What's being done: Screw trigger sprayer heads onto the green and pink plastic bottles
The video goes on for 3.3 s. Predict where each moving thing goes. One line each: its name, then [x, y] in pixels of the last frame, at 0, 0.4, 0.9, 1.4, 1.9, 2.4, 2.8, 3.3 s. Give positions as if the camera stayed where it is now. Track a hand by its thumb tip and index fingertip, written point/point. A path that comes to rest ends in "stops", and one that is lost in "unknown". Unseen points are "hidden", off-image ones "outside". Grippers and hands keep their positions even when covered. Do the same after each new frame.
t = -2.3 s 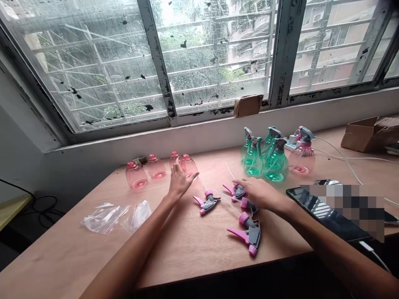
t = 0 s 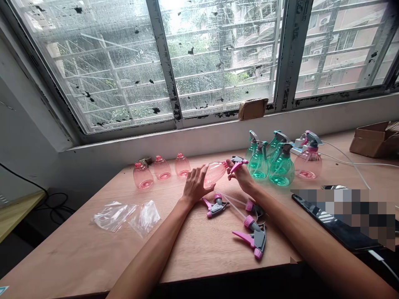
left hand: [212, 179]/[211, 169] [212, 179]/[210, 169] [212, 183]/[211, 172] [211, 180]/[210, 173] [206, 175]/[208, 174] [204, 173]/[207, 172] [206, 176]/[208, 171] [208, 175]/[209, 169]

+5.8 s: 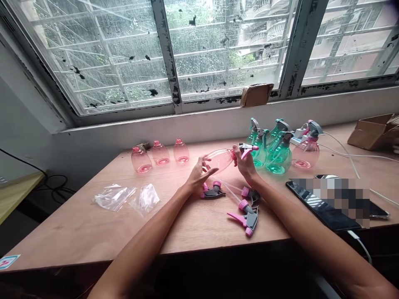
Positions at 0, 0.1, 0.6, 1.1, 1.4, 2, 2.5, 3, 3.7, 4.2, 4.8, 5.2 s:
translucent pink bottle: [219, 160] [217, 161] [212, 162] [216, 159] [224, 157] [234, 153] [242, 150] stops
translucent pink bottle: [181, 153] [181, 153] [181, 153] [181, 153] [181, 153] [181, 153] [181, 153] [181, 153] [193, 163] [191, 159] [195, 161] [199, 163]
pink and grey trigger sprayer head: [246, 149] [243, 147] [235, 156] [237, 150] [242, 146] [226, 135] [237, 132] stops
pink and grey trigger sprayer head: [213, 192] [213, 192] [213, 192] [213, 192] [213, 192] [213, 192] [213, 192] [213, 192] [213, 192] [207, 176] [248, 132] [231, 139]
left hand: [213, 164]/[212, 157] [211, 163]/[211, 158] [205, 160]/[205, 157] [203, 158]/[200, 153] [209, 162]/[204, 152] unknown
right hand: [232, 146]/[233, 155] [231, 146]/[234, 150] [223, 156]/[225, 158] [224, 151]/[223, 154] [230, 144]/[234, 149] [217, 157]/[223, 137] [204, 171]/[202, 148] [276, 278]/[255, 231] [212, 201]/[202, 185] [210, 183]/[206, 179] [248, 135]/[243, 139] [228, 145]/[227, 147]

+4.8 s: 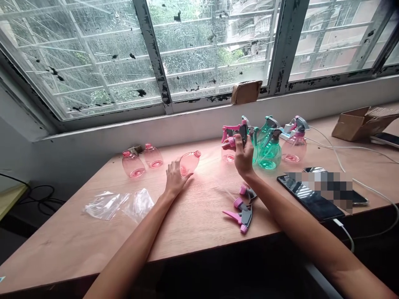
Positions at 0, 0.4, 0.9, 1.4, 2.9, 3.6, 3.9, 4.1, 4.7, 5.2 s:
translucent pink bottle: [189, 163] [194, 164] [196, 166] [196, 167] [198, 163] [195, 163] [196, 163] [196, 162] [186, 170] [197, 166]
pink and grey trigger sprayer head: [239, 132] [222, 140] [213, 153] [216, 154] [221, 144] [219, 150] [220, 150] [220, 150] [207, 169] [217, 149]
left hand: [190, 169]/[185, 160] [195, 170]/[189, 158] [199, 175]/[193, 156] [202, 173]/[191, 158] [191, 163]/[191, 157] [184, 160]/[187, 156] [191, 167]/[184, 153] [184, 159]/[184, 153] [182, 163]/[183, 163] [184, 160]/[188, 157]
right hand: [238, 135]/[234, 138] [219, 146]/[219, 147] [205, 162]/[206, 151] [205, 163]/[208, 162] [213, 151]/[215, 157] [207, 159]/[209, 164] [209, 156]/[212, 163] [208, 158]/[210, 161] [202, 175]/[198, 166] [207, 159]/[208, 161]

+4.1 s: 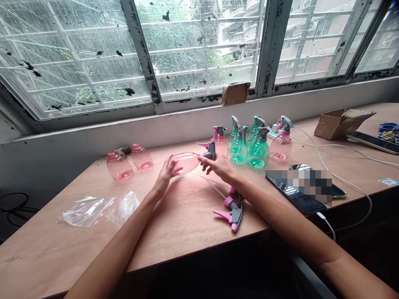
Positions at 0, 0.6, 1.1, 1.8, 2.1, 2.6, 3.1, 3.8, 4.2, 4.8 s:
translucent pink bottle: [185, 163] [176, 171] [186, 166] [190, 170] [187, 170] [187, 169] [189, 173] [186, 173] [183, 172] [185, 169]
pink and grey trigger sprayer head: [209, 149] [197, 169] [207, 149] [204, 147] [202, 150] [206, 150] [205, 150] [203, 161] [199, 168] [200, 163]
left hand: [174, 159]/[173, 154] [171, 164]/[173, 164] [173, 160]/[178, 158] [193, 177]/[185, 162] [183, 168]/[184, 164] [185, 169]/[181, 161] [186, 173]/[187, 168] [191, 185]/[185, 161] [187, 182]/[182, 160] [189, 175]/[181, 158]
right hand: [197, 158]/[200, 162] [192, 176]/[188, 167] [197, 159]/[198, 161] [198, 157]/[201, 162] [196, 161]/[198, 162] [197, 158]/[203, 165] [198, 157]/[203, 162] [195, 168]/[201, 166] [195, 171]/[197, 168] [192, 162]/[198, 165]

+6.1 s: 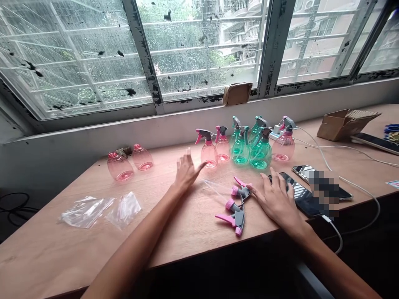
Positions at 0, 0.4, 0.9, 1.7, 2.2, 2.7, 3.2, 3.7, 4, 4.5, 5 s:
translucent pink bottle: [143, 159] [143, 159] [144, 154] [175, 193] [175, 211] [186, 215] [199, 223] [208, 219] [211, 218] [213, 221] [214, 220]
pink and grey trigger sprayer head: [243, 190] [243, 190] [243, 190] [243, 195] [247, 194] [266, 193] [256, 202] [251, 212] [252, 213] stops
left hand: [203, 163]/[193, 150] [157, 159]/[136, 150] [152, 152]/[141, 146] [181, 198]/[181, 176] [185, 220]/[168, 199] [188, 228]/[176, 205] [198, 241]/[188, 204] [205, 245]/[192, 199] [207, 243]/[193, 196] [198, 233]/[195, 201] [202, 242]/[190, 199]
right hand: [251, 186]/[261, 174] [249, 189]/[248, 178] [236, 212]/[227, 195] [239, 200]/[238, 180] [246, 195]/[238, 183] [269, 181]/[255, 187] [262, 192]/[239, 186] [238, 216]/[235, 207] [238, 220]/[239, 211] [239, 220]/[239, 214] [240, 221]/[239, 214]

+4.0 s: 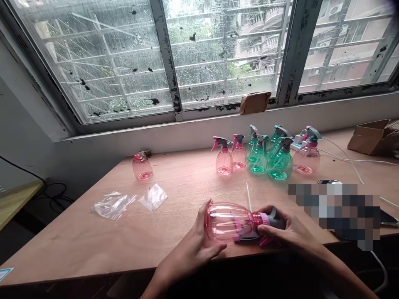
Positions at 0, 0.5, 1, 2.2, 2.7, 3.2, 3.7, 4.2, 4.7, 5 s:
translucent pink bottle: [229, 222] [230, 225] [232, 224] [231, 224] [227, 233] [229, 230] [231, 230] [230, 227] stops
left hand: [223, 247]/[210, 199] [215, 235]/[211, 204] [219, 245]/[207, 201] [219, 250]/[211, 208] [217, 263]/[209, 206] [220, 259]/[211, 207] [213, 258]/[205, 204] [211, 244]/[208, 204] [212, 246]/[208, 203] [211, 243]/[206, 203]

